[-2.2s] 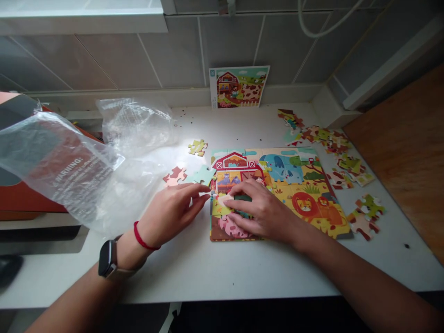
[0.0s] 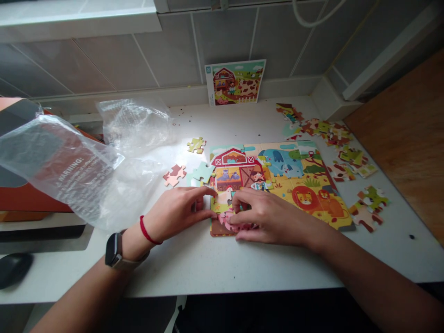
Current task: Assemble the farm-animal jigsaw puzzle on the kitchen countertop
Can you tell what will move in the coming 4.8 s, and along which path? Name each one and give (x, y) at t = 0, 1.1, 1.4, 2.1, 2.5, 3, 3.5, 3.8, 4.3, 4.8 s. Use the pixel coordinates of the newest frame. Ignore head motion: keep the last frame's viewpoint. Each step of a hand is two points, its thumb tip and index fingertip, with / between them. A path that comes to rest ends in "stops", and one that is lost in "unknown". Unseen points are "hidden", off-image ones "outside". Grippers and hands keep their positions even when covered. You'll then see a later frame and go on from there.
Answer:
left hand: (217, 213)/(214, 199) (217, 207)/(220, 196) (215, 209)/(221, 201) (214, 223)/(219, 201) (212, 226)/(217, 202) (212, 217)/(218, 202) (203, 195)/(204, 188) (195, 179)/(199, 170) (194, 182)/(204, 167) (197, 177)/(202, 169)
right hand: (238, 234)/(233, 226) (236, 234)/(229, 222) (236, 235)/(227, 222) (234, 239)/(226, 222) (234, 239)/(226, 222) (234, 239)/(226, 222) (250, 190)/(240, 187) (261, 170)/(257, 179) (289, 152)/(280, 168) (279, 155)/(278, 174)

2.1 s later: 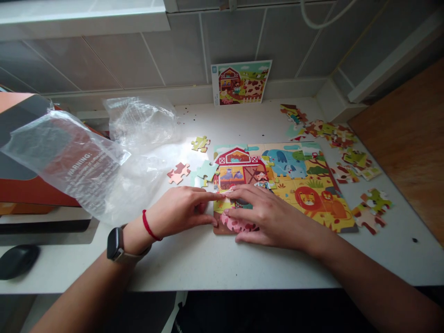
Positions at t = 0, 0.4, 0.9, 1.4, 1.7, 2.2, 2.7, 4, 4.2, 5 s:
left hand: (217, 221)/(222, 200) (215, 224)/(220, 201) (215, 215)/(221, 201) (206, 193)/(207, 187) (199, 177)/(203, 168) (198, 180)/(208, 166) (200, 175)/(205, 168) (208, 183)/(206, 167) (206, 181)/(206, 167) (205, 180)/(206, 169)
right hand: (237, 238)/(229, 220) (237, 237)/(229, 220) (237, 237)/(229, 221) (254, 189)/(244, 186) (265, 170)/(260, 178) (293, 152)/(283, 169) (283, 155)/(281, 174) (277, 159)/(274, 174) stops

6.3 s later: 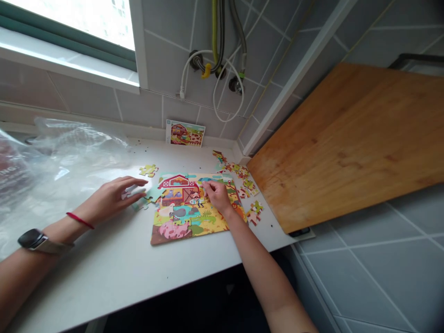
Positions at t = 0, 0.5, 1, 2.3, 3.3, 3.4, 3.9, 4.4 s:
left hand: (146, 193)/(147, 186) (147, 193)/(148, 188) (146, 194)/(148, 188) (146, 194)/(147, 189) (124, 183)/(125, 169) (120, 179)/(124, 171) (149, 204)/(154, 184) (141, 190)/(150, 188)
right hand: (203, 182)/(205, 194) (202, 182)/(205, 194) (202, 183)/(204, 195) (200, 184)/(203, 196) (200, 184)/(203, 195) (199, 184)/(202, 195) (199, 184)/(201, 194) (217, 176)/(215, 177)

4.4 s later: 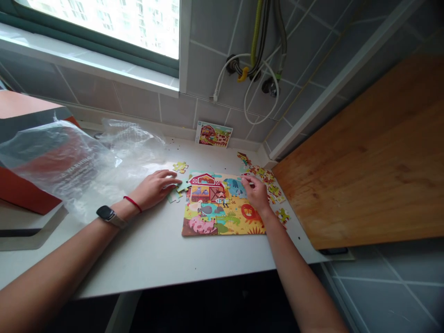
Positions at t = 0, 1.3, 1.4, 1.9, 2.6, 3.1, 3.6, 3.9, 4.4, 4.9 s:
yellow-green puzzle piece: hidden hidden hidden (258, 173) (210, 208) (206, 212) stops
yellow and red puzzle piece with blue back: hidden (236, 157) (225, 151) (208, 150) stops
left hand: (176, 184)/(181, 184) (171, 182)/(175, 179) (171, 182)/(175, 179) (171, 182)/(176, 180) (195, 217)/(200, 206) (195, 218)/(199, 213) (195, 211)/(202, 206) (187, 189)/(191, 186) (191, 191)/(192, 184) (192, 190)/(190, 175)
right hand: (244, 179)/(241, 180) (248, 164)/(246, 160) (250, 170)/(249, 164) (254, 171)/(260, 169) (212, 205)/(210, 197) (209, 209)/(206, 203) (224, 198)/(220, 201) (245, 187)/(239, 193) (245, 190)/(240, 197) (245, 191)/(240, 198)

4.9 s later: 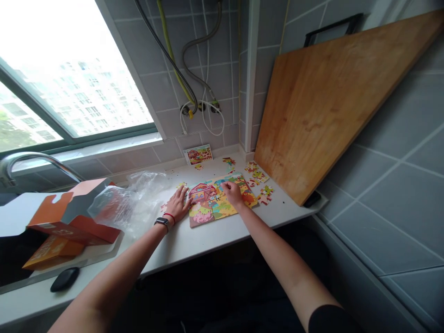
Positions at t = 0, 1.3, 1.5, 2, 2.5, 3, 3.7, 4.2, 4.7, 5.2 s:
farmer body puzzle piece: (231, 163) (228, 161) (228, 161) (219, 201) (213, 202) stops
left hand: (191, 198)/(188, 189) (188, 197)/(185, 190) (189, 197)/(187, 189) (187, 199)/(190, 196) (203, 203)/(207, 202) (207, 210)/(212, 207) stops
right hand: (221, 183)/(223, 189) (231, 166)/(231, 161) (229, 167)/(228, 162) (215, 196)/(220, 195) (213, 199)/(216, 199) (215, 199)/(213, 199) (216, 195)/(213, 194) (220, 190)/(218, 191) stops

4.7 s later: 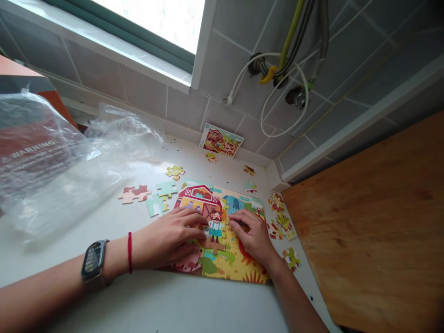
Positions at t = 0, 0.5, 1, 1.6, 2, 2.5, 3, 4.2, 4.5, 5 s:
brown and olive puzzle piece: (249, 170) (249, 170) (249, 170) (249, 170) (248, 171) (250, 175) (254, 180) (211, 266) (209, 264) (209, 262)
left hand: (199, 247)/(206, 243) (201, 246)/(207, 242) (199, 246)/(208, 244) (199, 246)/(207, 245) (199, 245)/(205, 245) (200, 240)/(202, 240) (200, 233)/(202, 236) (191, 293)/(213, 256) (197, 286)/(214, 249) (202, 280)/(214, 252)
right hand: (232, 221)/(227, 219) (232, 222)/(227, 220) (231, 223)/(226, 219) (232, 222)/(227, 219) (244, 174)/(244, 168) (242, 174)/(248, 171) (246, 183)/(254, 180) (219, 264)/(221, 273) (217, 260)/(220, 263) (220, 260)/(218, 258)

